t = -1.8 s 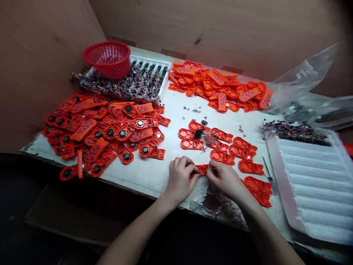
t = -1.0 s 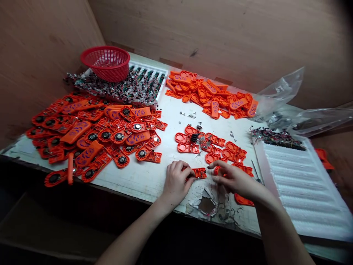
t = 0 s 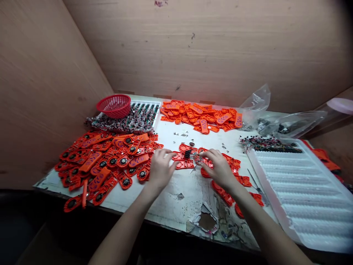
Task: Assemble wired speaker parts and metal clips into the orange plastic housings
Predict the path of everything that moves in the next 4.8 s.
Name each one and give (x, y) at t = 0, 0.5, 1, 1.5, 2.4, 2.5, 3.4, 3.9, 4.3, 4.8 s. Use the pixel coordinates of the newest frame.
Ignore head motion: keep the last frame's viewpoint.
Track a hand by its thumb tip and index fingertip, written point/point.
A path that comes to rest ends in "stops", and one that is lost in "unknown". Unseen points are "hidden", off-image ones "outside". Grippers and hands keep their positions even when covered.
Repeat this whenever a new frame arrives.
orange plastic housing: (176, 167) (159, 149) stops
orange plastic housing: (184, 165) (184, 165) (186, 165) (192, 180) (200, 196) (201, 196) (202, 196) (205, 196) (209, 198) (205, 201)
small round wired speaker: hidden (194, 144) (210, 140) (209, 175) (197, 195) (198, 195) hidden hidden hidden hidden
left hand: (176, 159)/(175, 153) (189, 146)/(189, 143) (193, 167)/(189, 156) (190, 187)/(193, 179) (197, 201)/(201, 189) (197, 200)/(201, 189) (200, 202)/(204, 191) (214, 207)/(213, 198) (209, 204)/(214, 201) (207, 208)/(206, 201)
right hand: (203, 160)/(200, 156) (210, 148)/(205, 145) (214, 141)/(213, 139) (211, 176)/(213, 180) (207, 200)/(202, 197) (209, 200)/(204, 199) (214, 206)/(213, 199) (218, 205)/(218, 200) (217, 204)/(215, 209) (218, 209)/(222, 218)

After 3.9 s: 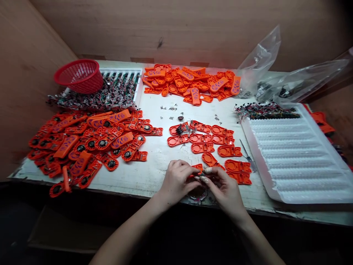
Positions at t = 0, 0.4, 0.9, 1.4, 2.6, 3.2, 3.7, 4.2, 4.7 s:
orange plastic housing: (193, 170) (196, 172) (193, 175) (194, 174) (194, 176) (194, 176) (193, 176) (179, 167) hidden
left hand: (200, 181)/(200, 172) (196, 178)/(201, 175) (193, 182)/(193, 175) (191, 180)/(193, 179) (192, 180)/(193, 172) (193, 180)/(193, 172) (191, 180)/(193, 171) (172, 170)/(174, 159) (180, 139)/(179, 131)
right hand: (204, 179)/(204, 173) (203, 178)/(201, 181) (205, 181)/(207, 189) (204, 183)/(209, 191) (201, 176)/(208, 184) (202, 176)/(206, 182) (203, 178)/(208, 181) (198, 170)/(207, 172) (181, 133)/(175, 131)

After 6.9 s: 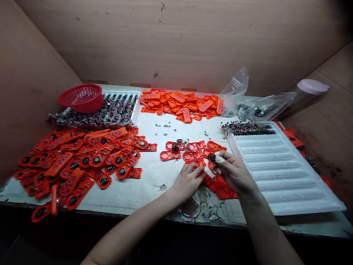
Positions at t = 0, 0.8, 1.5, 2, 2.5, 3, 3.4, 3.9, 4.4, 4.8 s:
orange plastic housing: (205, 177) (194, 184) (197, 183) (198, 183) (201, 179) (200, 182) stops
small round wired speaker: (212, 158) (190, 184) (191, 184) stops
left hand: (202, 183)/(208, 176) (190, 189)/(192, 181) (190, 190)/(193, 180) (191, 190)/(193, 180) (203, 184)/(203, 184) (201, 187)/(200, 180) (198, 188)/(200, 187) stops
right hand: (219, 161)/(218, 160) (196, 193)/(197, 187) (207, 188)/(206, 188) (209, 190)/(210, 186) (212, 187)/(215, 181) (211, 187)/(212, 194) (211, 185)/(213, 193) (208, 185)/(213, 192) (207, 184)/(214, 192) (205, 184)/(208, 190)

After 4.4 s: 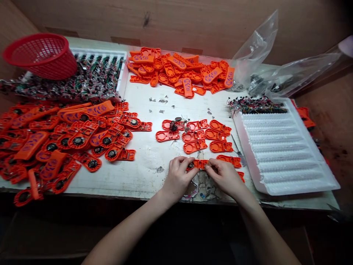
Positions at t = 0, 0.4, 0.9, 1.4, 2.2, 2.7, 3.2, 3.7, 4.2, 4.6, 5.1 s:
orange plastic housing: (199, 165) (197, 165) (198, 165) (125, 137) hidden hidden hidden hidden hidden hidden hidden
orange plastic housing: (195, 146) (195, 146) (195, 146) (195, 146) (195, 146) (195, 146) (192, 148) (190, 156) (192, 155) (194, 160) (195, 158)
small round wired speaker: (191, 166) (191, 166) (161, 156) (116, 142) hidden hidden hidden hidden hidden hidden hidden
small round wired speaker: hidden hidden hidden (172, 126) (176, 126) (195, 122) (204, 142) (187, 155) hidden hidden hidden
small round wired speaker: hidden hidden hidden hidden hidden (179, 121) (193, 130) stops
left hand: (195, 172)/(198, 170) (195, 171)/(199, 170) (194, 170)/(196, 165) (129, 149)/(125, 137) (173, 132)/(175, 123) (178, 119)/(176, 119) (190, 151)/(188, 141) (184, 159)/(189, 152) (189, 162)/(191, 151) (199, 157)/(201, 156) (200, 162)/(205, 154)
right hand: (206, 166)/(213, 173) (204, 166)/(206, 172) (205, 166)/(214, 164) (211, 150)/(216, 152) (184, 123)/(179, 121) (196, 122)/(198, 119) (204, 147)/(205, 141) (192, 164)/(190, 156) (208, 161)/(207, 163) (207, 162)/(206, 157) (209, 160)/(208, 158)

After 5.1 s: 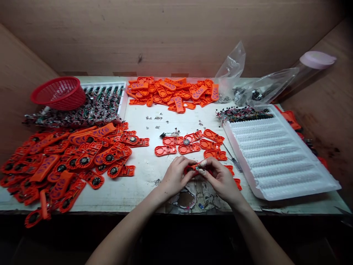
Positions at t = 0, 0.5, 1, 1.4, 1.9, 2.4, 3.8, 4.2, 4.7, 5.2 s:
orange plastic housing: (191, 168) (188, 162) (184, 166) (185, 170) (185, 173) (184, 173) (183, 171) (182, 172) (184, 174) (185, 173)
small round wired speaker: hidden hidden (187, 171) (184, 177) (185, 180) (184, 181) hidden hidden hidden hidden
left hand: (194, 171)/(197, 164) (192, 169)/(194, 170) (191, 174)/(189, 162) (186, 181)/(190, 175) (187, 169)/(189, 172) (189, 180)/(186, 174) (186, 182)/(189, 176) (186, 183)/(188, 178) (184, 183)/(188, 172) (184, 182)/(187, 179)
right hand: (201, 169)/(201, 168) (201, 170)/(200, 173) (201, 166)/(198, 168) (198, 170)/(198, 174) (195, 169)/(194, 171) (194, 169)/(192, 172) (193, 168)/(194, 172) (192, 169)/(191, 172) (197, 174)/(190, 175) (194, 173)/(193, 177)

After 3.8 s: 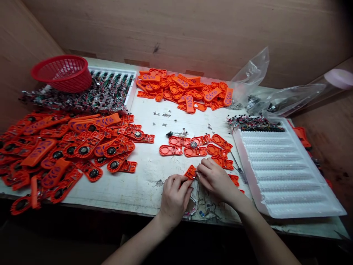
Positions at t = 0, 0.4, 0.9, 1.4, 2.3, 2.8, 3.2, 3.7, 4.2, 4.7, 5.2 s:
orange plastic housing: (189, 175) (187, 175) (190, 178) (191, 177) (190, 179) (190, 180) (190, 179) (190, 180) stops
left hand: (190, 187)/(194, 181) (189, 188)/(193, 183) (187, 187)/(194, 176) (188, 186)/(191, 184) (188, 187)/(191, 183) (188, 187)/(191, 185) (188, 187)/(191, 184) (187, 188)/(190, 186) stops
right hand: (199, 173)/(199, 177) (198, 174)/(196, 177) (203, 181)/(196, 181) (200, 178)/(198, 182) (198, 177)/(203, 182) (198, 178)/(201, 182) (196, 178)/(195, 180) (196, 177)/(197, 181) (197, 179)/(199, 183) (194, 184)/(205, 180) (193, 187)/(204, 181)

